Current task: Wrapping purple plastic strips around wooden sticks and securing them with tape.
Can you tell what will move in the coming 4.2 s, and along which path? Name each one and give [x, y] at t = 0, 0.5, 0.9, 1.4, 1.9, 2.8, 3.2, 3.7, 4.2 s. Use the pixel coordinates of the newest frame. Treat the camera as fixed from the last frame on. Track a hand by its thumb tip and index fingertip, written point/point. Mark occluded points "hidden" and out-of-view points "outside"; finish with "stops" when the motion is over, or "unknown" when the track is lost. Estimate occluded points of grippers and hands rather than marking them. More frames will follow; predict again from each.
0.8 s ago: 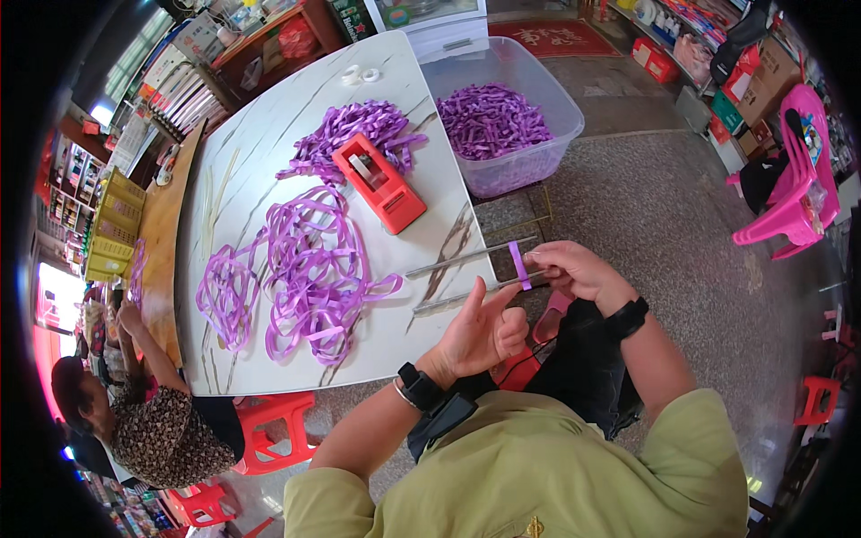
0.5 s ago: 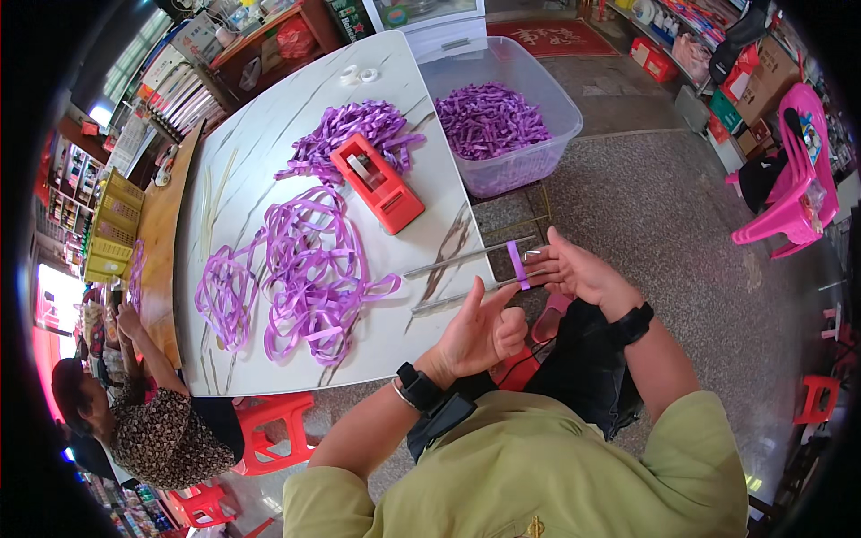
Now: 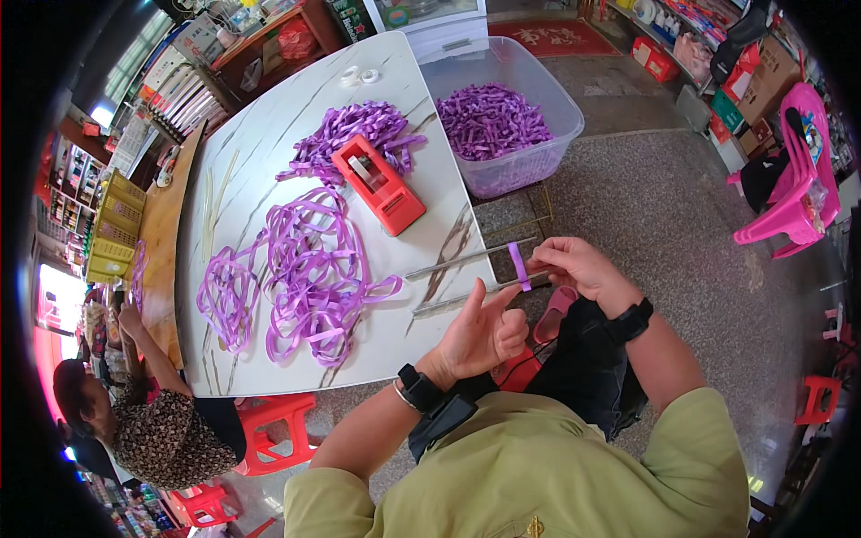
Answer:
left hand: [480, 280]/[532, 286] [478, 281]/[532, 286] [478, 283]/[532, 286] [480, 283]/[531, 287] [478, 280]/[530, 289] [478, 281]/[529, 289] [477, 281]/[529, 290] [510, 320]/[498, 265] [511, 332]/[484, 265]
right hand: [537, 251]/[534, 257] [529, 261]/[523, 269] [513, 268]/[506, 275] [506, 270]/[499, 279] [535, 247]/[537, 263] [513, 264]/[509, 270] [518, 264]/[509, 269] [513, 258]/[503, 267] [516, 253]/[506, 265]

